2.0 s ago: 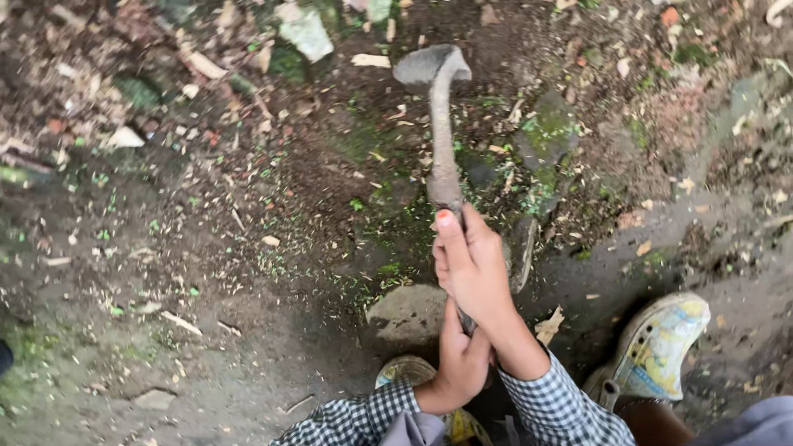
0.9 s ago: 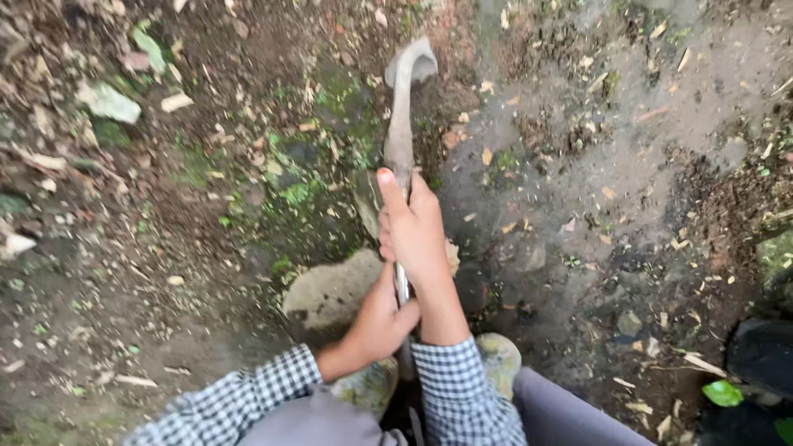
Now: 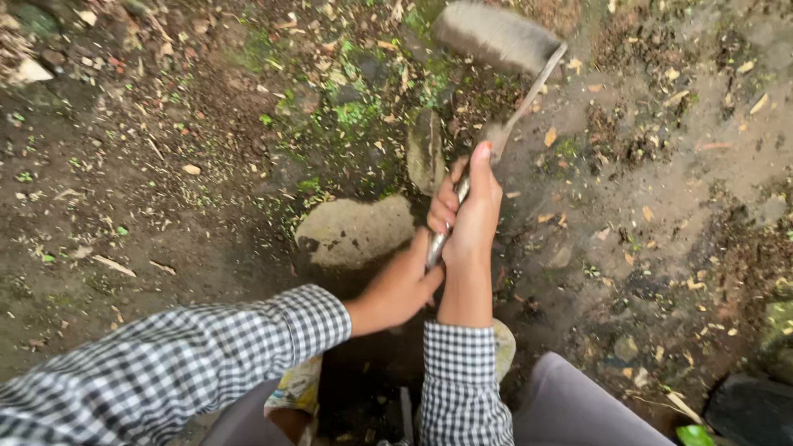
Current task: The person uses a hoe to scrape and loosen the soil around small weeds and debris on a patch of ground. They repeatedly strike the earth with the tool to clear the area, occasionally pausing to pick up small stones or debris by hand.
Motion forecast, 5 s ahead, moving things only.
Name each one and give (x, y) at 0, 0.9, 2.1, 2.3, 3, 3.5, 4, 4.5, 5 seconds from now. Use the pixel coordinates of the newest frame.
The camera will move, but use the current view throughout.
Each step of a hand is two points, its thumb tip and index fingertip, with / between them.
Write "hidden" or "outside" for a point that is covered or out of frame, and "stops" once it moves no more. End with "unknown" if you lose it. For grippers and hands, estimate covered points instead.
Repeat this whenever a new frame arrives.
small metal hand hoe: (493, 138) (404, 221) (373, 201) (389, 214) (377, 208) (372, 203) (371, 211) (366, 209) (362, 191)
left hand: (441, 264)/(434, 242) (348, 327)/(353, 302) (320, 320)/(328, 289) (322, 312)/(320, 294) (319, 321)/(328, 294) (322, 322)/(333, 295) (323, 331)/(335, 299) (318, 320)/(322, 304) (318, 310)/(324, 292)
right hand: (493, 146)/(460, 176) (395, 238)/(366, 252) (365, 217)/(340, 236) (371, 226)/(346, 239) (360, 221)/(336, 240) (352, 217)/(335, 240) (353, 221)/(334, 244) (342, 219)/(326, 240) (334, 205)/(323, 227)

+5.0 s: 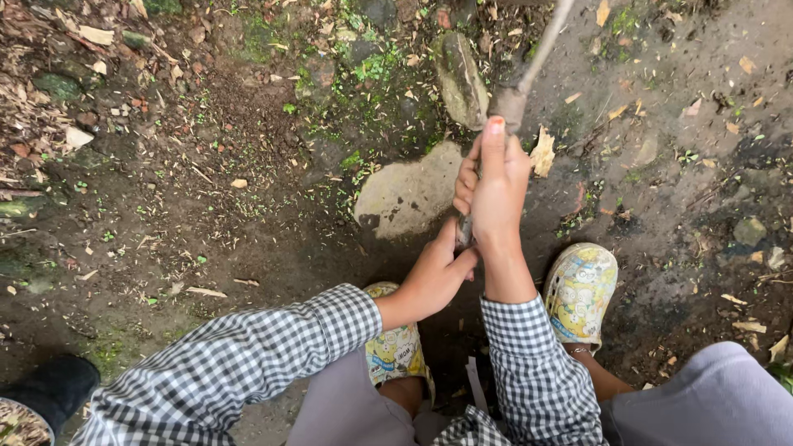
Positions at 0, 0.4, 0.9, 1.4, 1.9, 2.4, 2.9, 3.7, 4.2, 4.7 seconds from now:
small metal hand hoe: (508, 105) (494, 106) (487, 100) (475, 79) (470, 76) (452, 64) (457, 65) (482, 74) (476, 80) (482, 87)
left hand: (477, 252)/(474, 234) (469, 248)/(471, 224) (473, 248)/(469, 230) (468, 226)/(462, 219) (464, 222)/(461, 213) (462, 214)/(456, 211) (457, 217)/(455, 213) (470, 231)/(469, 218) (475, 243)/(471, 237) (478, 247)/(475, 239)
right hand: (494, 125)/(477, 157) (475, 120)/(469, 157) (484, 109)/(468, 148) (466, 93)/(455, 134) (448, 91)/(447, 125) (439, 77)/(439, 114) (445, 78)/(442, 117) (461, 86)/(457, 124) (468, 93)/(459, 134) (474, 102)/(465, 141)

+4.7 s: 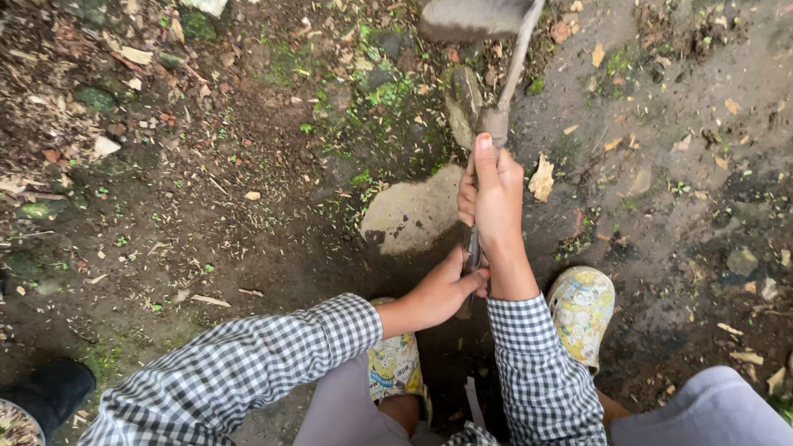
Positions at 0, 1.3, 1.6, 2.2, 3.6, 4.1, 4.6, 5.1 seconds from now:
small metal hand hoe: (493, 124) (495, 137) (496, 149) (477, 154) (474, 145) (481, 145) (474, 136) (448, 148)
left hand: (483, 273)/(480, 265) (484, 278)/(482, 268) (486, 275)/(486, 263) (480, 275)/(483, 248) (482, 273)/(479, 259) (476, 268)/(474, 248) (473, 259)/(472, 242) (466, 255)/(456, 219)
right hand: (486, 139)/(476, 173) (489, 154)/(477, 187) (487, 159)/(475, 191) (472, 166)/(462, 198) (473, 154)/(457, 193) (476, 155)/(456, 192) (462, 149)/(450, 185) (428, 161)/(435, 187)

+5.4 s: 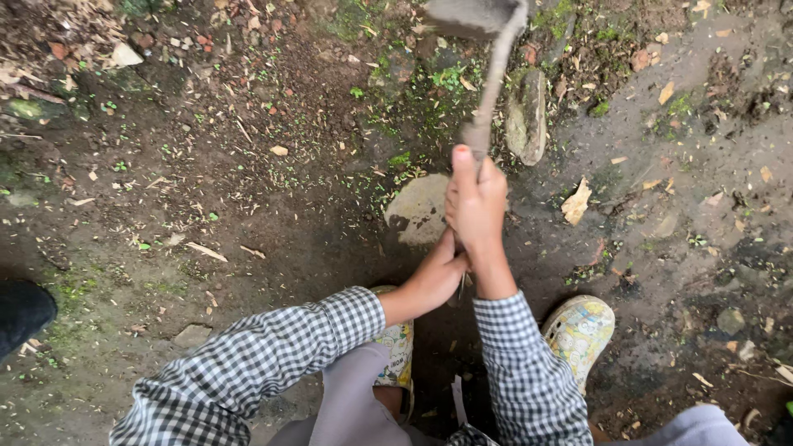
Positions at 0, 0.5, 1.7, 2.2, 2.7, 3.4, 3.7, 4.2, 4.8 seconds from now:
small metal hand hoe: (477, 138) (483, 134) (487, 94) (482, 113) (500, 135) (478, 149) (483, 154) (487, 147) (492, 168)
left hand: (474, 253)/(472, 221) (478, 250)/(482, 227) (484, 233)/(480, 236) (485, 253)/(487, 238) (486, 266)/(485, 247) (479, 270)/(480, 245) (479, 271)/(480, 253) (485, 272)/(487, 261) (489, 279)/(491, 263)
right hand: (464, 154)/(464, 181) (475, 141)/(469, 174) (473, 104)/(475, 143) (469, 126)/(471, 165) (489, 146)/(479, 182) (463, 161)/(468, 192) (467, 164)/(469, 195) (473, 159)/(474, 194) (485, 177)/(479, 210)

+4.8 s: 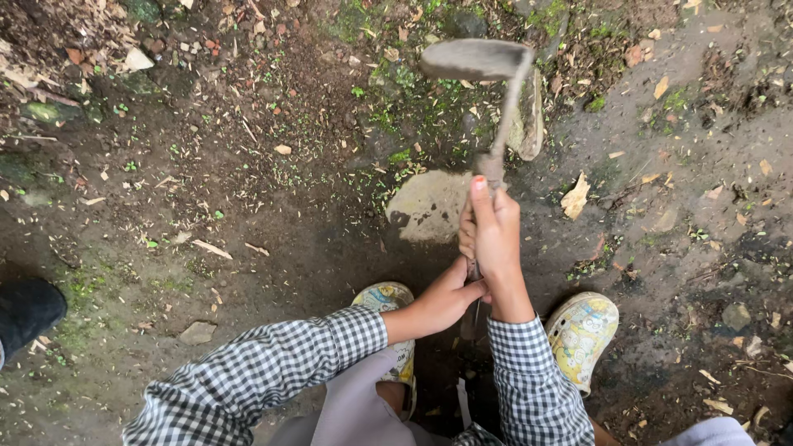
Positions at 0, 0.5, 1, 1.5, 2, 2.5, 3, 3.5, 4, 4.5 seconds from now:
small metal hand hoe: (491, 167) (507, 177) (513, 181) (533, 182) (536, 164) (530, 171) (548, 172) (542, 162) (528, 176) (539, 179)
left hand: (489, 279)/(492, 262) (492, 286)/(495, 271) (493, 288)/(493, 276) (489, 282)/(488, 269) (495, 276)/(493, 267) (491, 281)/(492, 271) (492, 277)/(493, 262) (501, 278)/(499, 270) (506, 293)/(513, 277) (500, 291)/(506, 276)
right hand: (483, 177)/(478, 210) (505, 189)/(490, 218) (522, 193)/(493, 220) (532, 190)/(499, 215) (536, 179)/(507, 207) (533, 181)/(501, 209) (547, 178)/(510, 205) (538, 174)/(512, 205) (519, 186)/(513, 216) (524, 185)/(514, 216)

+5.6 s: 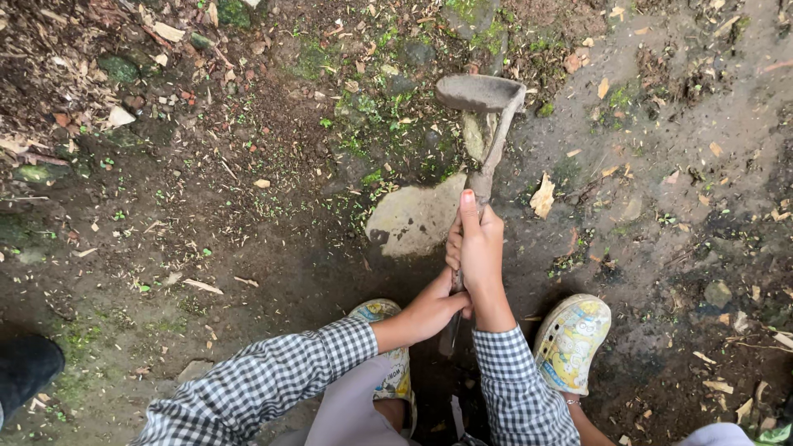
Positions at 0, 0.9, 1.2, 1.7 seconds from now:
small metal hand hoe: (480, 185) (314, 158) (265, 175) (247, 183)
left hand: (471, 297)/(477, 277) (350, 258)/(342, 241) (305, 259)/(288, 243) (273, 249)/(241, 229)
right hand: (471, 199)/(466, 227) (298, 202)/(303, 199) (268, 218)/(277, 198) (264, 224)/(266, 196)

